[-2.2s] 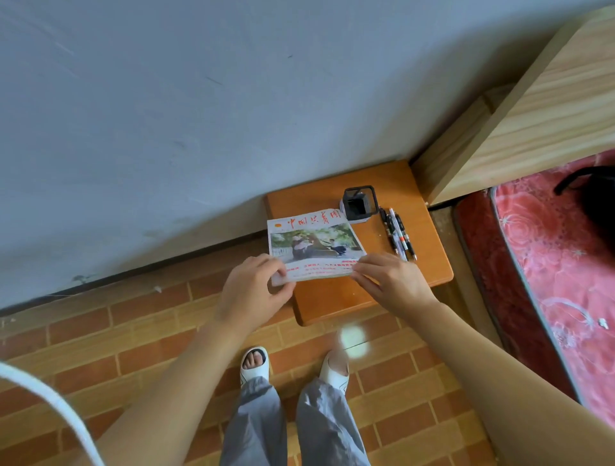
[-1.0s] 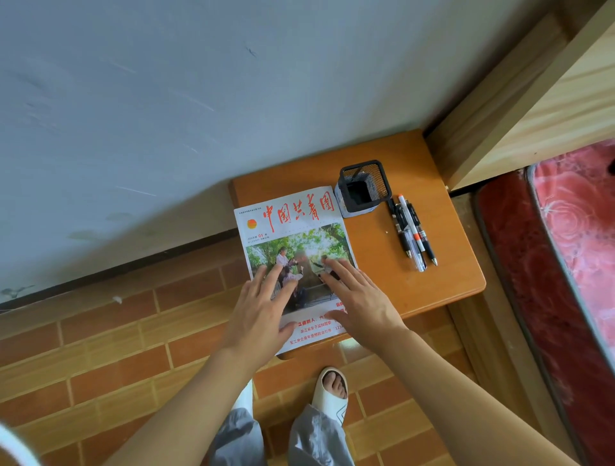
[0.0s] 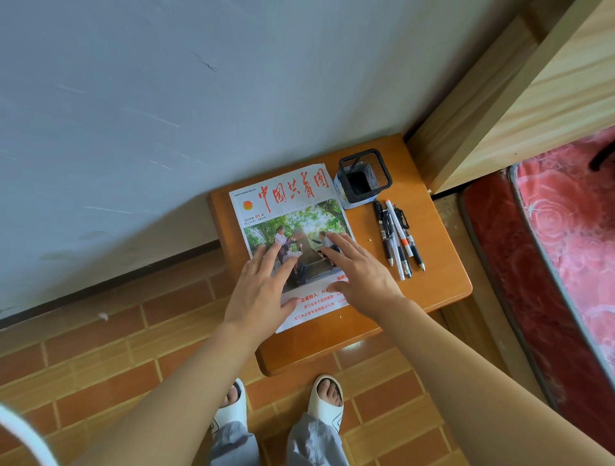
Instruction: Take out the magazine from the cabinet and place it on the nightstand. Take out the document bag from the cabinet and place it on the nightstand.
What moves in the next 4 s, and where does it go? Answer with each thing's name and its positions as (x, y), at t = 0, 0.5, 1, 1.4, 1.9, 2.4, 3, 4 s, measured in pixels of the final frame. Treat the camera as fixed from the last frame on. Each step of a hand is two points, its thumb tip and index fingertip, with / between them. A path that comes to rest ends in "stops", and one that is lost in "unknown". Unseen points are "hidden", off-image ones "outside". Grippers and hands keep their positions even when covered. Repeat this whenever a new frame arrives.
magazine with red title and photo cover: (298, 245) (306, 230) (322, 237) (325, 238) (330, 243) (330, 243) (330, 243) hidden
left hand: (302, 297)/(295, 252) (310, 282)/(304, 237) (318, 303)/(323, 253) (320, 304)/(323, 256) (276, 340)/(265, 292) outside/(189, 368) unknown
right hand: (328, 284)/(322, 243) (337, 269)/(331, 228) (358, 275)/(351, 234) (362, 276)/(355, 238) (375, 313)/(374, 269) (426, 437)/(429, 350) unknown

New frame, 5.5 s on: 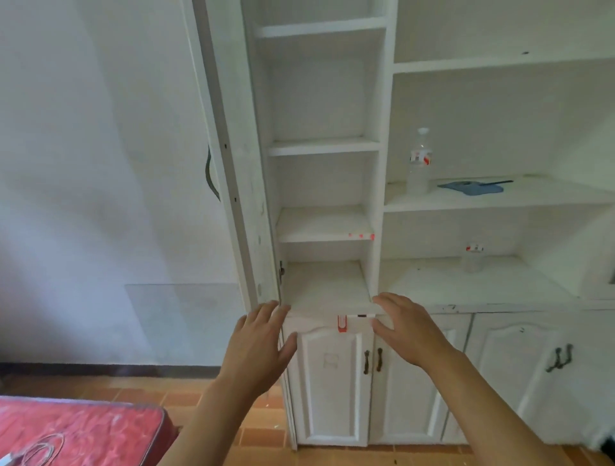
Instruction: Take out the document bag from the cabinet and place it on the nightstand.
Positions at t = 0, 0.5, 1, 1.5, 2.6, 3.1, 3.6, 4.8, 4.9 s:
white cabinet door with glass pane: (603, 245) (603, 245) (603, 245) (603, 245) (603, 245) (603, 245) outside outside outside
left hand: (297, 329)/(289, 303) (349, 280)/(346, 257) (475, 262)/(467, 243) (589, 246)/(575, 231) (614, 201)/(606, 193) (613, 206)/(607, 194) (613, 208)/(606, 194) outside outside
right hand: (374, 316)/(375, 294) (424, 287)/(430, 269) (568, 279)/(572, 263) outside outside outside outside outside outside

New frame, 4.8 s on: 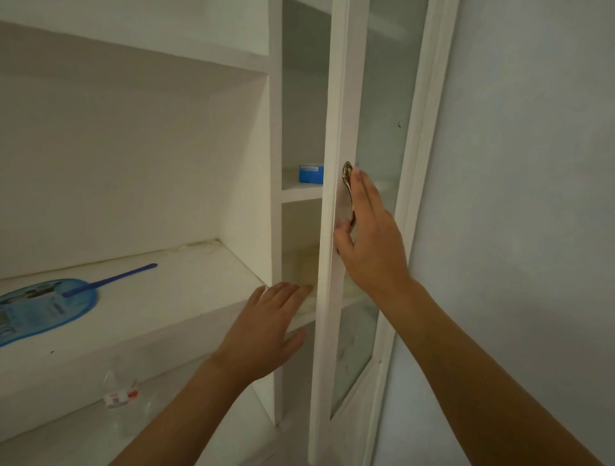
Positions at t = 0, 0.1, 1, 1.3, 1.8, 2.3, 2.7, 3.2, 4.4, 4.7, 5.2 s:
white cabinet door with glass pane: (373, 197) (381, 199) (410, 216) (438, 216) (483, 212) (509, 213) (522, 211) (525, 215) (465, 240) stops
pale yellow document bag: (303, 266) (303, 266) (303, 266) (303, 266) (303, 266) (303, 266) (303, 266) (303, 266) (303, 266) (303, 266) (372, 246)
left hand: (307, 326)/(309, 285) (323, 336)/(325, 295) (370, 354)/(377, 312) (408, 360)/(422, 318) (469, 361)/(491, 317) (524, 356)/(534, 311) (548, 342)/(554, 302) (540, 343)/(543, 306) (331, 326)/(329, 304) (332, 309)/(328, 289) (338, 309)/(330, 286)
right hand: (338, 220)/(356, 172) (353, 223)/(369, 176) (429, 292)/(416, 247) (485, 305)/(472, 255) (571, 320)/(561, 261) (599, 322)/(609, 259) (605, 309)/outside (609, 302)/outside (363, 302)/(363, 272) (354, 311)/(346, 270) (349, 312)/(341, 282)

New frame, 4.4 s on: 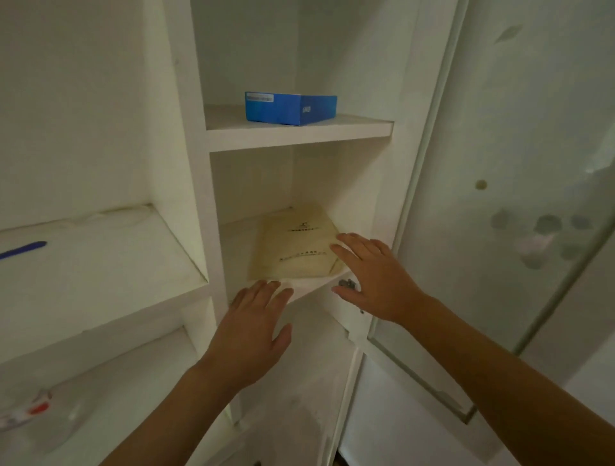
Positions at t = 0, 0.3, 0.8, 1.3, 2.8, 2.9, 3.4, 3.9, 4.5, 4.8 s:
pale yellow document bag: (298, 244) (298, 244) (298, 248) (305, 262) (301, 284) stops
left hand: (291, 322)/(290, 289) (295, 294)/(291, 267) (303, 293)/(293, 263) (312, 299)/(302, 281) (306, 307)/(291, 289) (306, 306)/(291, 290) (307, 311)/(288, 291) (305, 308)/(289, 289) stops
right hand: (334, 284)/(335, 245) (323, 292)/(314, 241) (317, 293)/(308, 256) (323, 285)/(316, 274) (317, 283)/(335, 263) (319, 285)/(337, 266) (316, 278)/(331, 275) (316, 282)/(328, 254) (324, 283)/(336, 244) (323, 286)/(327, 258)

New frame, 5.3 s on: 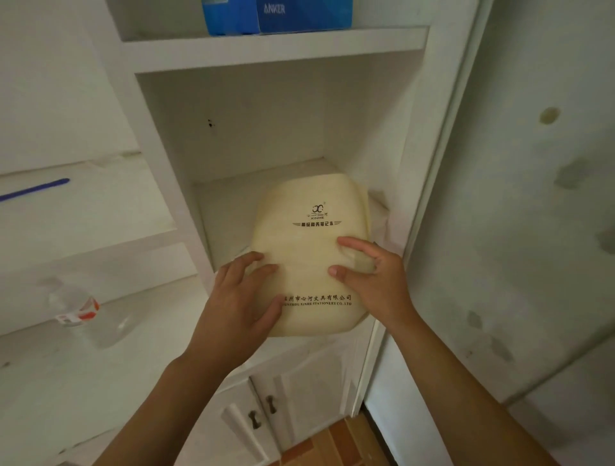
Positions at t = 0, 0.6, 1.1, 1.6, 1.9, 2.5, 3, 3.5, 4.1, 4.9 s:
pale yellow document bag: (311, 257) (304, 343) (265, 399) outside hidden hidden hidden hidden hidden hidden
left hand: (282, 298)/(276, 270) (252, 381)/(239, 328) (214, 464)/(189, 402) outside unknown
right hand: (329, 269)/(339, 238) (334, 367)/(344, 322) (304, 409)/(305, 355) outside outside unknown

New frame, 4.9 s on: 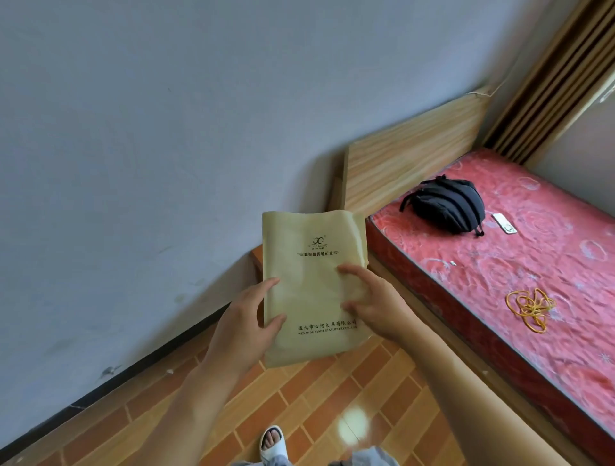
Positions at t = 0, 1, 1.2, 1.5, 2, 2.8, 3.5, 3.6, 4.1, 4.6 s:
pale yellow document bag: (315, 286) (305, 224) (303, 232) (301, 241) (300, 248) (305, 252) stops
left hand: (285, 314)/(277, 277) (294, 243)/(284, 227) (295, 250)/(285, 236) (294, 260)/(286, 247) (296, 264)/(289, 254) (296, 264)/(289, 256) (285, 213)/(275, 208) (290, 204)/(281, 199) (328, 151)/(322, 147) (362, 152)/(365, 144)
right hand: (346, 304)/(338, 269) (328, 231)/(315, 213) (325, 237)/(312, 222) (322, 246)/(310, 232) (319, 251)/(308, 240) (322, 256)/(317, 242) (329, 213)/(327, 198) (335, 207)/(334, 192) (386, 172)/(391, 156) (428, 192)/(444, 181)

